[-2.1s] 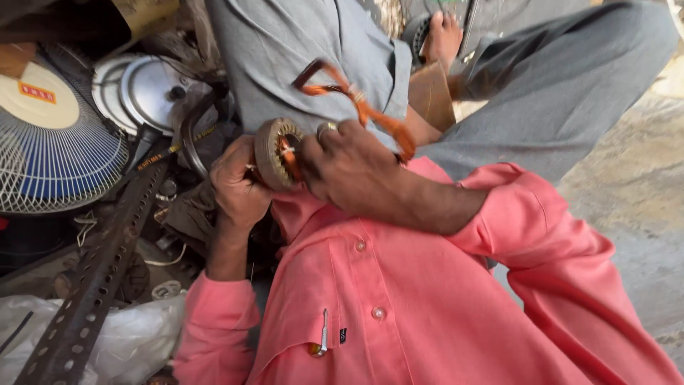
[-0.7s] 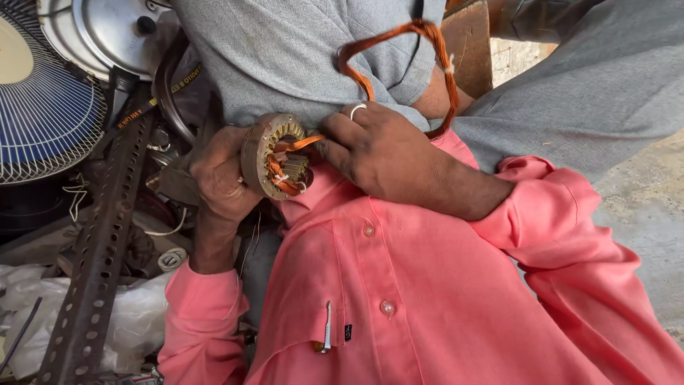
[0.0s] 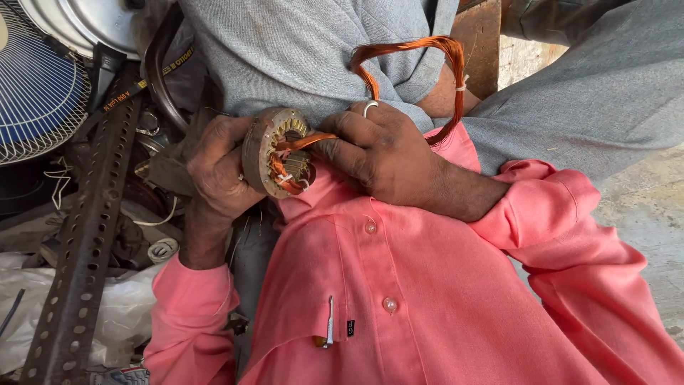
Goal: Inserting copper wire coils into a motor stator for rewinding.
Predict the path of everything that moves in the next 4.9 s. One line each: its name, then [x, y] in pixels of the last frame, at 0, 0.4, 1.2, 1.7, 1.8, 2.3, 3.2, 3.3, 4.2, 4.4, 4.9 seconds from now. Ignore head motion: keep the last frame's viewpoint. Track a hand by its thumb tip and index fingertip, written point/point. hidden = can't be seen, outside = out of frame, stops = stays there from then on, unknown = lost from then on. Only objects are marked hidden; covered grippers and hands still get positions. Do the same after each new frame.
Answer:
ring-shaped metal motor stator: [278, 153] [284, 154] [287, 150] [286, 155] [284, 152] [280, 154] [289, 154] [283, 147] [279, 141] [279, 139] [273, 142]
left hand: [300, 163]/[274, 129] [291, 156]/[267, 146] [300, 164]/[276, 148] [293, 151]/[269, 137] [293, 151]/[269, 139] [296, 166]/[277, 146] [313, 185]/[291, 148] [309, 175]/[285, 147] [304, 183]/[277, 143] stops
right hand: [332, 166]/[314, 142] [323, 162]/[313, 141] [320, 156]/[320, 139] [321, 165]/[329, 149] [323, 164]/[322, 142] [336, 166]/[313, 146] [347, 169]/[319, 147] [339, 164]/[319, 142] [325, 160]/[320, 135] [318, 154]/[321, 129] [325, 164]/[311, 144]

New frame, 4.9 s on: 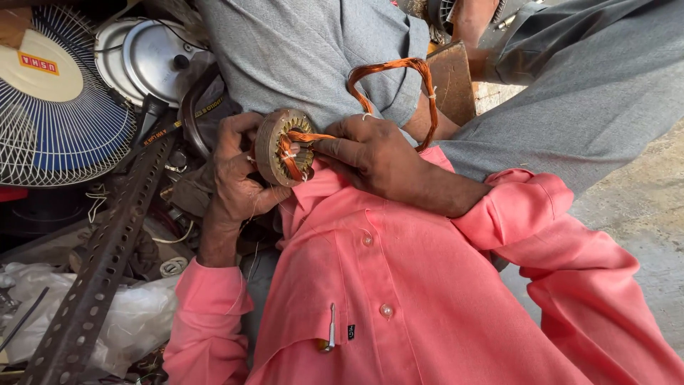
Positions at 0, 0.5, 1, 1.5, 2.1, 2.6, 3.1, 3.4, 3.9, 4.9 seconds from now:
ring-shaped metal motor stator: [284, 148] [284, 147] [272, 143] [280, 153] [299, 172] [306, 181] [301, 165] [297, 151] [298, 167] [336, 192]
copper wire coil loop: [389, 105] [385, 103] [375, 102] [376, 114] [383, 126] [381, 121] [375, 116] [370, 109] [377, 118] [389, 131]
left hand: [307, 185]/[288, 152] [305, 182]/[287, 149] [285, 169]/[267, 138] [300, 185]/[284, 151] [313, 206]/[302, 183] [203, 76]/[189, 42] outside outside outside [345, 175]/[356, 168]
right hand: [326, 165]/[313, 146] [343, 168]/[307, 146] [325, 163]/[303, 148] [311, 166]/[301, 151] [327, 184]/[329, 174] [338, 195]/[335, 186] [332, 183]/[329, 177] [319, 177]/[317, 172] [328, 185]/[323, 179] [334, 197]/[330, 193]

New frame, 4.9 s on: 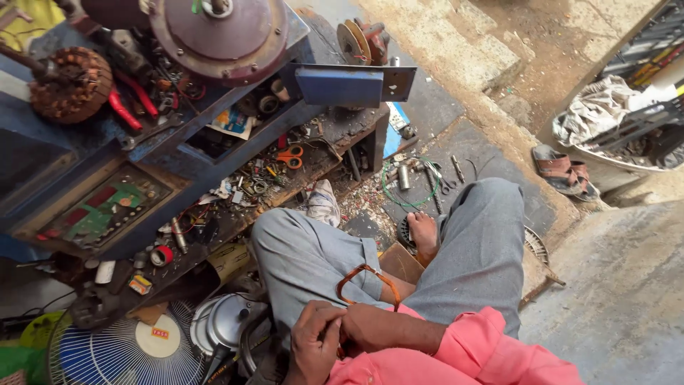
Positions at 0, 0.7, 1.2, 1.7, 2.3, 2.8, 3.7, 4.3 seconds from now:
ring-shaped metal motor stator: [342, 340] [321, 344] [301, 307] [310, 299] [299, 271] [299, 271] [299, 271] [293, 276]
copper wire coil loop: [368, 291] [372, 297] [361, 283] [354, 260] [345, 236] [343, 239] [348, 244] [346, 247]
small thin stick tool: hidden [296, 307] [255, 304] [274, 274] [297, 238] [309, 266] [309, 274] [309, 278]
left hand: [338, 318]/[340, 308] [302, 314]/[295, 298] [257, 309]/[230, 296] [298, 262]/[284, 244] [294, 244]/[260, 223] [285, 241]/[260, 222] [297, 248]/[272, 227] [314, 297]/[283, 253]
right hand: [349, 353]/[346, 353] [338, 379]/[337, 348] [313, 340]/[316, 322] [302, 313]/[301, 300] [303, 248]/[297, 234] [317, 277]/[315, 269] [319, 289]/[314, 274] [318, 288]/[314, 274]

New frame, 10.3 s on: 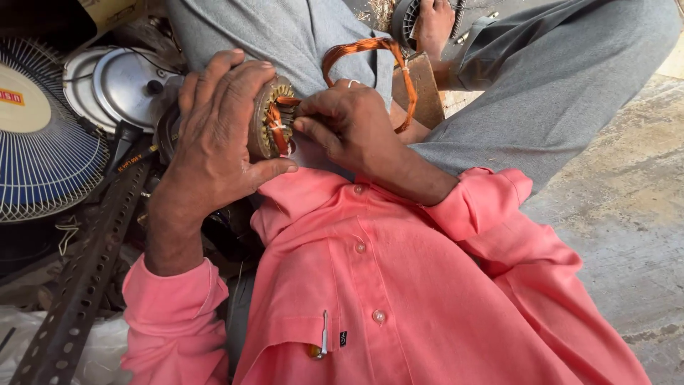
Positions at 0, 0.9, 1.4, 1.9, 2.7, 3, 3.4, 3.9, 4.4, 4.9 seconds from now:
ring-shaped metal motor stator: [274, 118] [266, 128] [255, 118] [260, 134] [274, 164] [254, 107] [261, 102] [266, 107] [279, 153] [290, 150]
copper wire coil loop: [368, 83] [375, 97] [363, 98] [373, 108] [354, 131] [353, 61] [369, 67] [358, 40] [367, 139] [366, 133]
left hand: [293, 173]/[269, 73] [293, 183]/[272, 74] [165, 124]/[166, 98] [244, 127]/[238, 114] [271, 156]/[274, 138] [247, 112]/[245, 93] [237, 108]/[245, 79] [276, 124]/[242, 112] [258, 165]/[259, 164] [249, 165]/[252, 159]
right hand: [299, 124]/[302, 113] [291, 135]/[290, 90] [285, 117]/[280, 91] [283, 132]/[286, 106] [301, 167]/[305, 143] [267, 116]/[280, 97] [299, 110]/[306, 86] [304, 108]/[304, 93] [319, 154]/[323, 149] [321, 157]/[325, 147]

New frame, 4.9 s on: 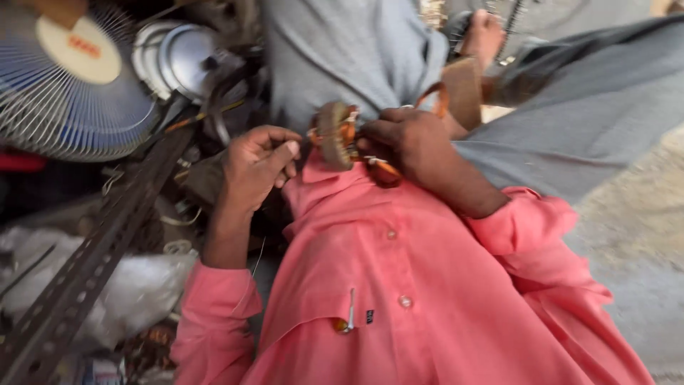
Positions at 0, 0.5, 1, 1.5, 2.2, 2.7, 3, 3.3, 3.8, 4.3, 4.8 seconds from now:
ring-shaped metal motor stator: [337, 136] [325, 137] [329, 139] [329, 151] [333, 144] [325, 156] [331, 149] [316, 131] [315, 153] stops
copper wire coil loop: [411, 130] [400, 130] [401, 130] [404, 130] [409, 117] [399, 127] [405, 117] [383, 94] [386, 110] [388, 106] [391, 125]
left hand: [294, 145]/[297, 140] [296, 146]/[295, 119] [317, 139]/[307, 120] [316, 153]/[304, 149] [324, 151]/[326, 148] [329, 165]/[323, 152] [318, 158]/[310, 152] [296, 140]/[291, 138] [312, 150]/[303, 146] stops
right hand: [365, 147]/[370, 139] [353, 151]/[353, 137] [355, 152]/[354, 136] [361, 164]/[357, 146] [361, 162]/[368, 144] [368, 176]/[369, 161] [368, 166]/[360, 152] [350, 155]/[345, 145] [360, 160]/[346, 135] [349, 164]/[336, 125] [371, 162]/[374, 159]

